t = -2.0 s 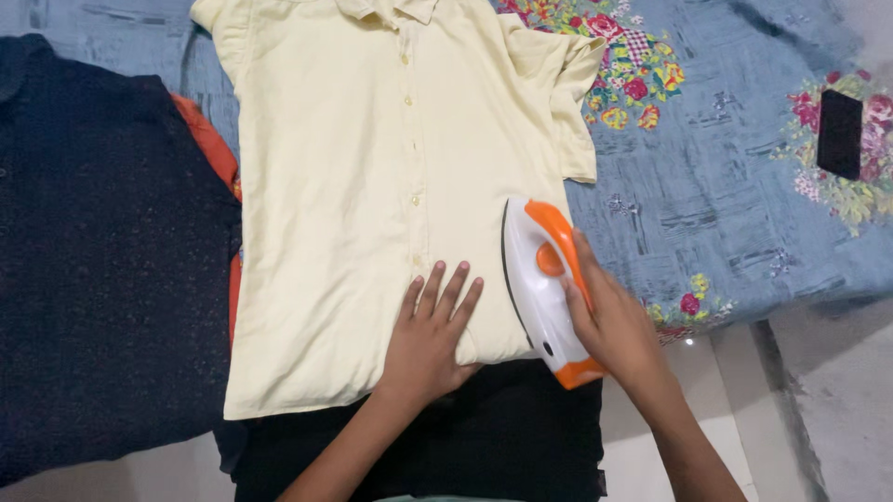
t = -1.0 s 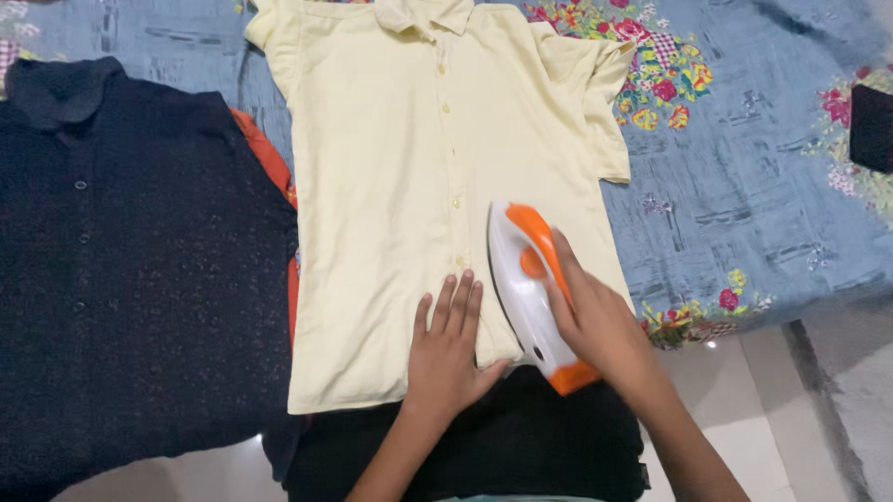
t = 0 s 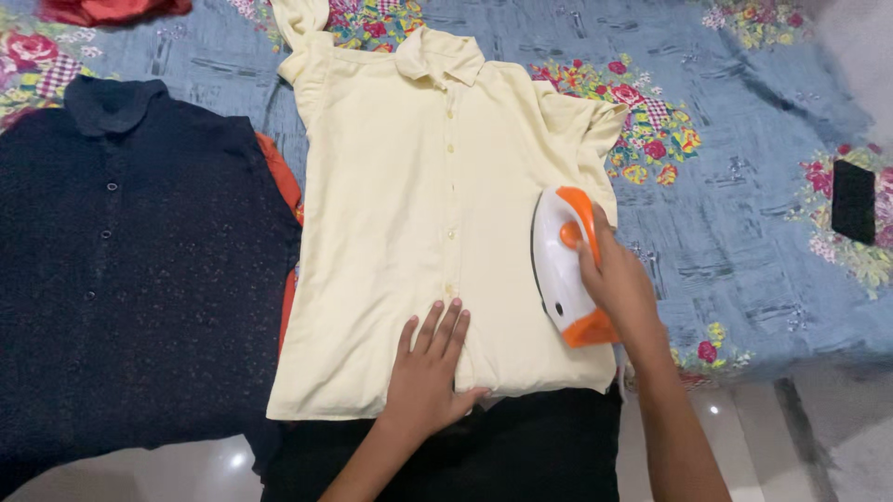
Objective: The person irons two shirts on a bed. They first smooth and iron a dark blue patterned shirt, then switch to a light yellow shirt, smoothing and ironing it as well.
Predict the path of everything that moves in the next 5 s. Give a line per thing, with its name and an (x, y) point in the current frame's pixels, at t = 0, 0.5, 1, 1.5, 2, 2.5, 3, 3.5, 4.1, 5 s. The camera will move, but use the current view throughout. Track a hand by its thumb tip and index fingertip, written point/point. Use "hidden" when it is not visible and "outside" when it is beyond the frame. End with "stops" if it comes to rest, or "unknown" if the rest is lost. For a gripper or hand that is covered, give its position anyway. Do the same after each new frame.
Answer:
white and orange iron: (567, 265) (528, 241) (505, 217) (495, 185) (486, 119) (495, 122) (509, 171) (507, 241) (525, 256) (557, 245)
left hand: (486, 389)/(461, 310) (479, 266)/(466, 222) (458, 197)/(452, 164) (455, 187)/(447, 150) (460, 187)/(451, 154) (452, 191)/(444, 158) (454, 191)/(445, 157) (456, 192)/(448, 157) (461, 207)/(468, 163) (490, 217)/(491, 182)
right hand: (580, 245)/(599, 204) (538, 221)/(552, 175) (511, 197)/(522, 151) (502, 163)/(515, 118) (490, 97)/(504, 58) (503, 97)/(518, 58) (517, 149)/(529, 104) (517, 227)/(531, 176) (540, 249)/(556, 198) (571, 232)/(590, 190)

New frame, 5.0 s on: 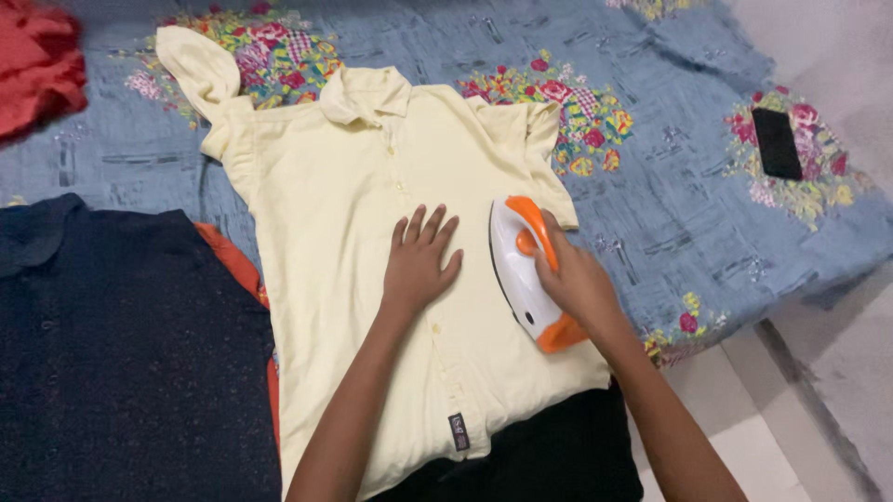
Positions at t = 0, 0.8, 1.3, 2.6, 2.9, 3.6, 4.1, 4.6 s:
white and orange iron: (529, 272) (492, 252) (513, 292) (477, 320) (483, 330) (475, 297) (485, 312) (549, 342)
left hand: (458, 253)/(454, 218) (425, 323)/(418, 281) (449, 327)/(426, 284) (444, 341)/(418, 300) (442, 344)/(411, 301) (460, 385)/(437, 332) (455, 384)/(432, 334) (450, 388)/(436, 340)
right hand: (540, 257)/(551, 212) (496, 231)/(505, 186) (518, 273)/(520, 213) (484, 304)/(483, 250) (488, 312)/(490, 257) (479, 275)/(483, 226) (489, 294)/(495, 244) (561, 324)/(565, 271)

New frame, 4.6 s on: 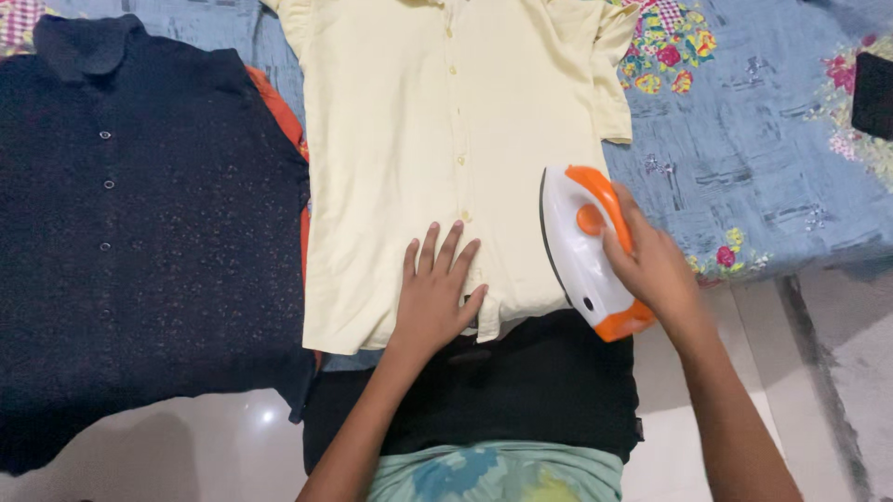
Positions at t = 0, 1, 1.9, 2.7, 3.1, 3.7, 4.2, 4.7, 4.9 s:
white and orange iron: (589, 251) (578, 272) (589, 273) (569, 278) (529, 291) (565, 250) (592, 257) (573, 229) (554, 196)
left hand: (482, 288)/(473, 241) (460, 343)/(464, 327) (480, 346)/(462, 351) (460, 365)/(451, 369) (459, 337)/(452, 317) (485, 309)/(473, 254) (530, 254)/(525, 206) (527, 250)/(512, 204) (521, 256)/(511, 208)
right hand: (605, 232)/(618, 179) (594, 262)/(607, 208) (601, 263)/(620, 214) (582, 269)/(584, 216) (540, 280)/(542, 221) (578, 239)/(593, 189) (609, 242)/(621, 191) (583, 208)/(594, 156) (561, 175)/(575, 127)

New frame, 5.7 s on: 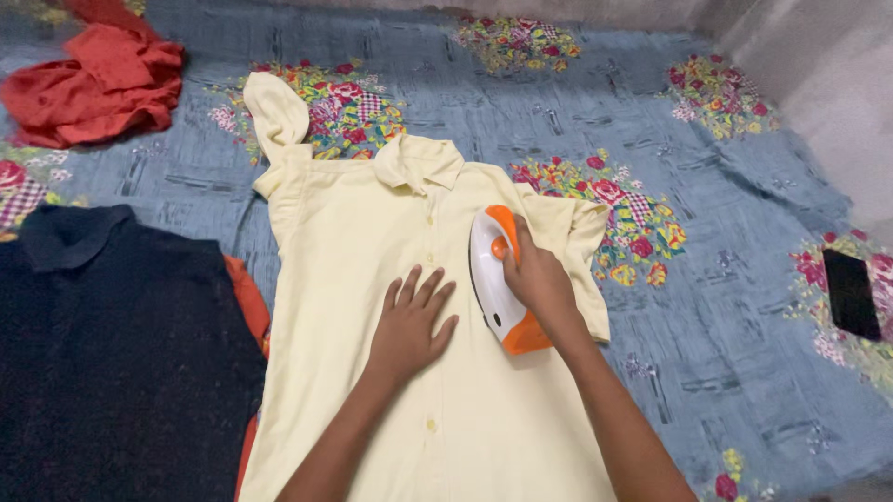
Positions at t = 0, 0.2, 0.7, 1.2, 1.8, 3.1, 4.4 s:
white and orange iron: (502, 278) (500, 239) (493, 310) (479, 233) (405, 300) (361, 207) (475, 481)
left hand: (452, 319)/(448, 283) (455, 324)/(450, 287) (441, 313)/(428, 270) (442, 301)/(427, 267) (340, 287)/(328, 257) (338, 274)/(325, 238) (351, 450)/(341, 414)
right hand: (506, 253)/(521, 213) (508, 218)/(522, 181) (500, 290)/(510, 242) (480, 206)/(494, 168) (404, 271)/(406, 222) (359, 180)/(369, 143) (493, 465)/(497, 396)

